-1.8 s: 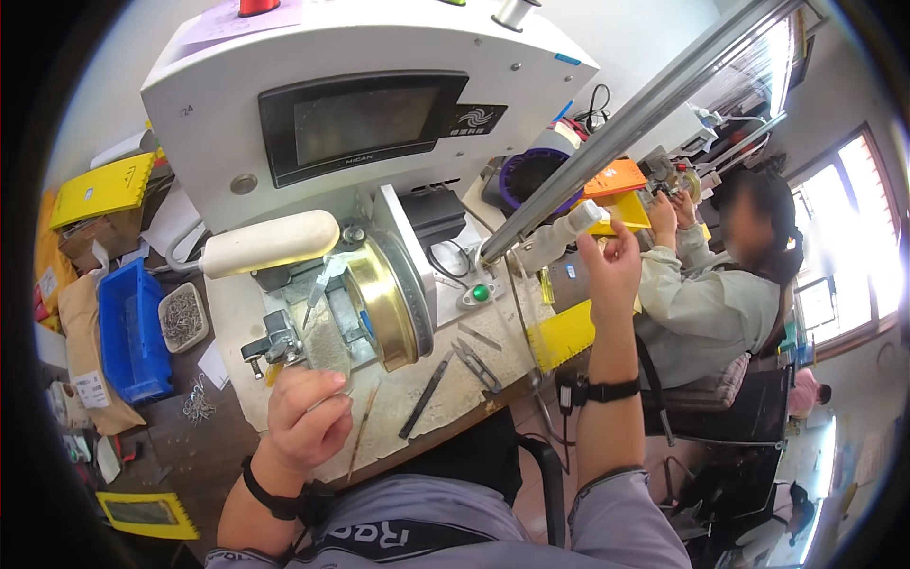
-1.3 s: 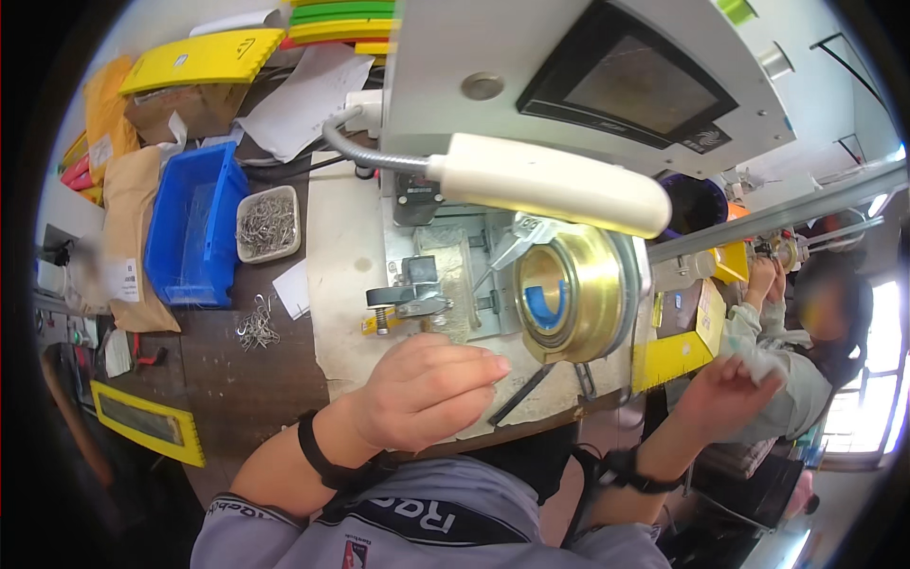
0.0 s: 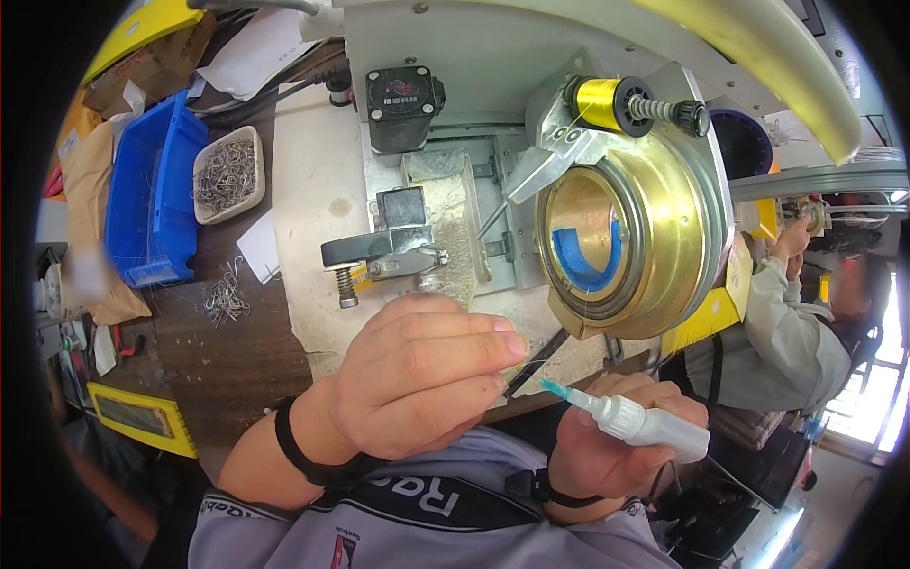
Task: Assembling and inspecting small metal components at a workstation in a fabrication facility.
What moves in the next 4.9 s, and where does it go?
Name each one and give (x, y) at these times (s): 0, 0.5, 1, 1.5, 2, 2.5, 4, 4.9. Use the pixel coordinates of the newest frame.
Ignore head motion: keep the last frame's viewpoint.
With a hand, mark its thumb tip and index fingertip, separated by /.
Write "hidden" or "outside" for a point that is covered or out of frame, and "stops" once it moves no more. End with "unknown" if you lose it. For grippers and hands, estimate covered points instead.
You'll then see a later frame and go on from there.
small white glue bottle: (647, 425) (645, 422) (645, 422) (643, 420) (643, 422) (644, 422) (744, 201) (760, 214)
black utility knife: (537, 361) (537, 361) (537, 361) (537, 361) (537, 361) (537, 361) (537, 361) (580, 417)
left hand: (489, 377)/(497, 380) (490, 375)/(498, 377) (491, 373)/(500, 381) (482, 370)/(494, 383) (482, 370)/(497, 379) (482, 370)/(497, 380) (440, 333)/(444, 332) (530, 358)/(527, 348)
right hand: (664, 462)/(646, 409) (663, 456)/(643, 406) (663, 454)/(645, 406) (662, 451)/(642, 405) (661, 454)/(643, 405) (662, 454)/(645, 407) (737, 202)/(744, 211) (575, 373)/(575, 354)

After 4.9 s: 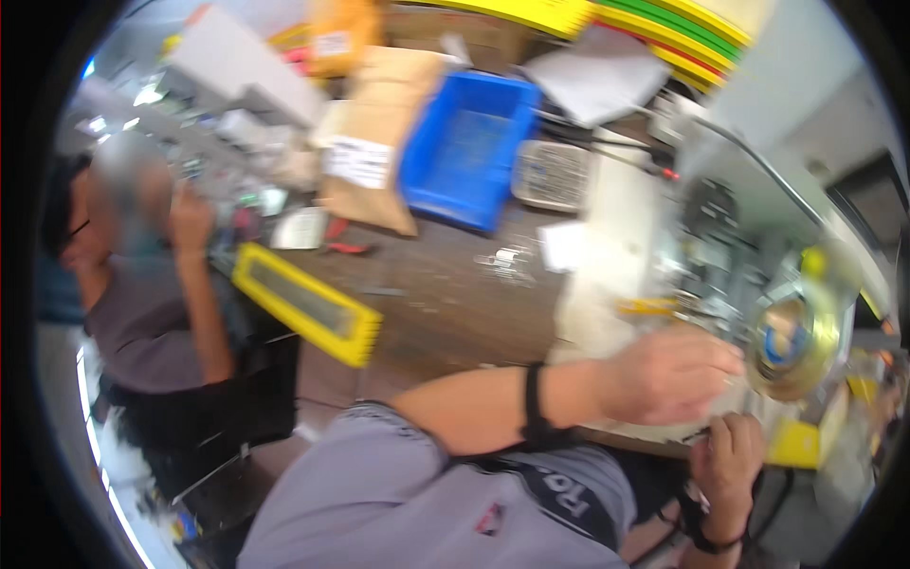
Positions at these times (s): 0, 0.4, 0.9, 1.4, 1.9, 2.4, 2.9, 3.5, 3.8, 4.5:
black utility knife: (721, 447) (743, 469) (743, 448) (734, 441) (739, 459) (732, 475) (691, 420) (699, 403) stops
small metal fishhook with line: hidden (702, 384) (709, 383) (710, 381) (709, 389) (698, 378) (694, 366) (710, 392) (712, 394) hidden
left hand: (706, 396)/(711, 386) (679, 388)/(694, 386) (674, 389)/(694, 388) (676, 387)/(693, 387) (678, 394)/(696, 392) (676, 385)/(689, 381) (670, 352)/(684, 366) (684, 380)/(699, 398) (689, 391)/(701, 410) (690, 381)/(692, 379)
right hand: (704, 437)/(714, 420) (711, 478)/(766, 489) (705, 481)/(758, 467) (695, 464)/(742, 463) (700, 474)/(743, 481) (703, 485)/(735, 487) (675, 439)/(681, 411) (685, 436)/(694, 411) (689, 440)/(700, 419) (736, 419)/(745, 412)

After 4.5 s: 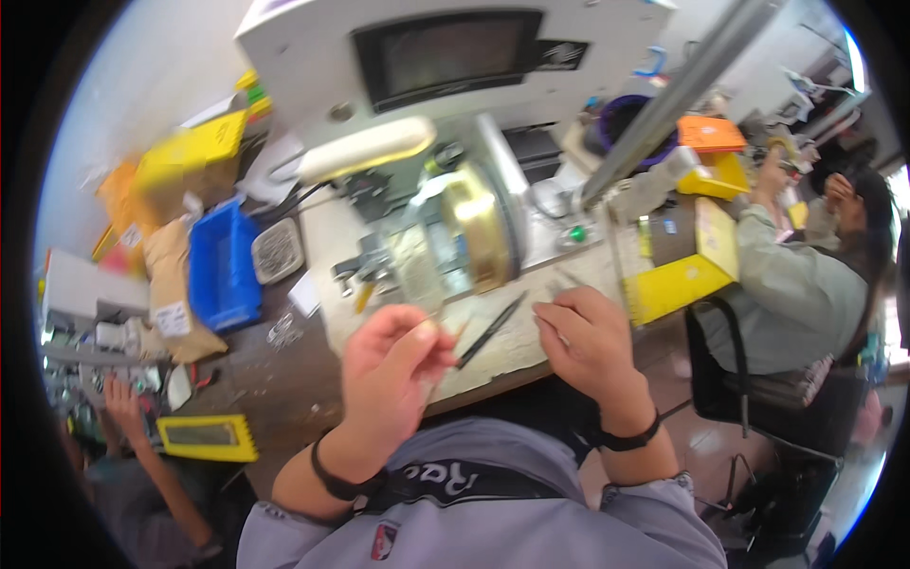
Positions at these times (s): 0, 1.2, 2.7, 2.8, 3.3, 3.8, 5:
small metal fishhook with line: hidden (452, 422) (608, 193) (605, 186) (591, 193) hidden hidden
left hand: (420, 327)/(426, 324) (410, 417)/(442, 451) (383, 332)/(378, 338) (382, 330)/(375, 339) (377, 334)/(368, 346) (341, 349)/(327, 370) (441, 237)/(456, 231)
right hand: (547, 319)/(545, 308) (494, 446)/(482, 427) (618, 194)/(619, 193) (611, 191)/(613, 188) (588, 202)/(589, 196) (513, 282)/(523, 276) (460, 226)/(454, 219)

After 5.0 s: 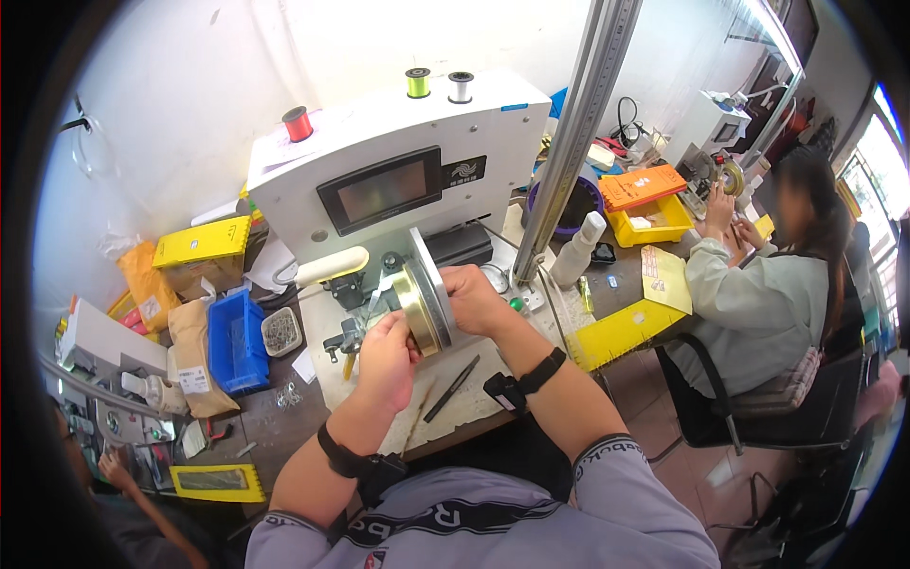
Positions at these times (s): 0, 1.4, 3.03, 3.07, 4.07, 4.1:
left hand: (406, 314)/(418, 309) (344, 341)/(352, 355) (382, 319)/(374, 328) (382, 317)/(374, 326) (357, 288)/(363, 307) (356, 285)/(363, 303)
right hand: (420, 304)/(415, 300) (483, 310)/(482, 302) (360, 495)/(359, 455) (359, 491)/(360, 451) (358, 472)/(347, 441) (359, 471)/(346, 439)

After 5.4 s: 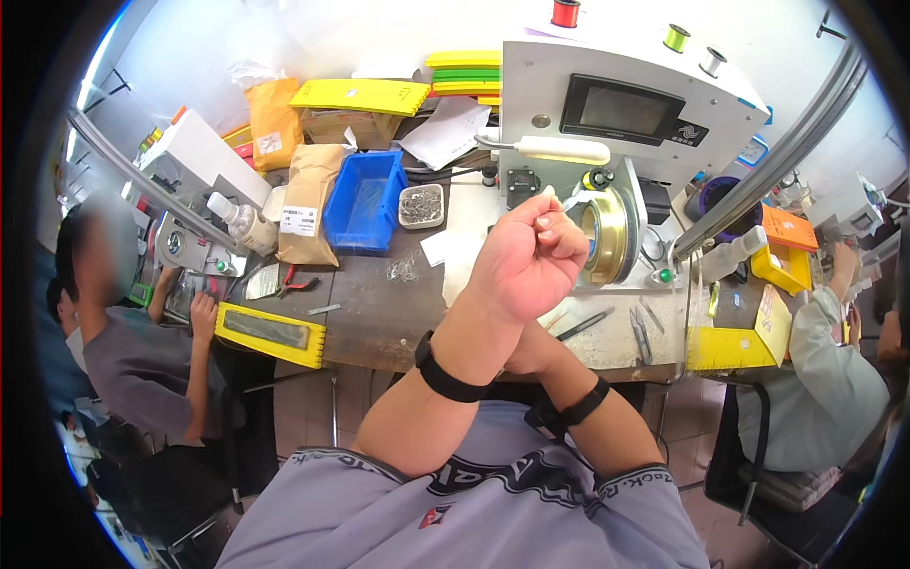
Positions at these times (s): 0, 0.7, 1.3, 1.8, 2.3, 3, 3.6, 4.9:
left hand: (547, 195)/(547, 211) (539, 297)/(526, 292) (517, 304)/(508, 295) (499, 303)/(492, 298) (471, 236)/(470, 239) (452, 222)/(455, 237) (480, 230)/(482, 242) (402, 290)/(403, 282)
right hand: (466, 361)/(449, 309) (511, 402)/(504, 371) (563, 416)/(555, 383) (596, 398)/(591, 366) (607, 368)/(603, 347) (663, 311)/(660, 308) (684, 291)/(680, 291) (429, 329)/(431, 290)

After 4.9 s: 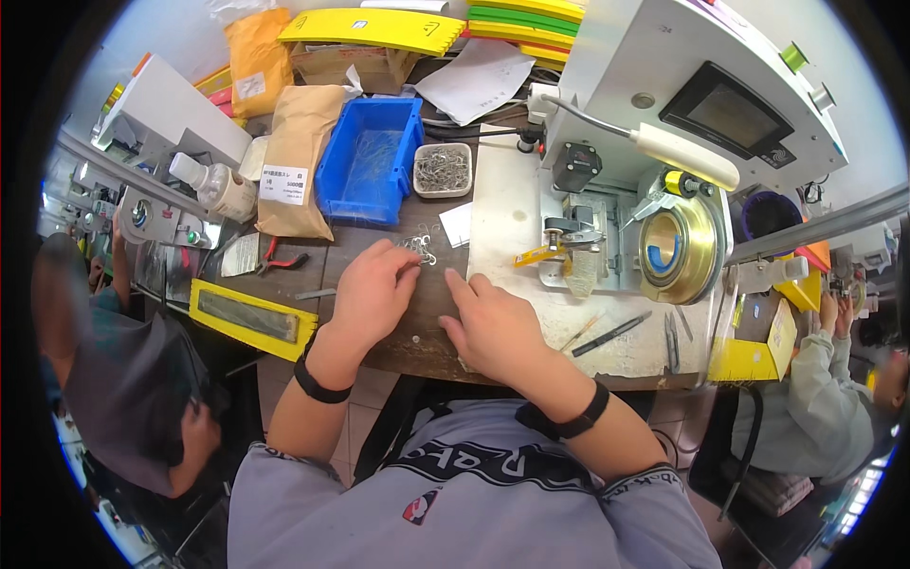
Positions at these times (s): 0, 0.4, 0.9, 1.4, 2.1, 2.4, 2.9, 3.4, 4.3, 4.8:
small metal fishhook: hidden hidden hidden hidden hidden (411, 249) (509, 298) (580, 293) (583, 287) (585, 255)
left hand: (414, 272)/(416, 262) (419, 266)/(417, 254) (411, 269)/(409, 264) (404, 271)/(403, 264) (408, 254)/(407, 250) (403, 254)/(402, 250) (497, 303)/(493, 301) (553, 273)/(552, 249) (529, 271)/(518, 245) (513, 265)/(507, 264)
right hand: (447, 323)/(451, 275) (438, 304)/(444, 265) (443, 294)/(446, 258) (437, 294)/(432, 262) (434, 292)/(430, 259) (434, 292)/(431, 260) (515, 307)/(518, 303) (587, 297)/(585, 298) (594, 284)/(589, 287) (594, 258)/(589, 262)

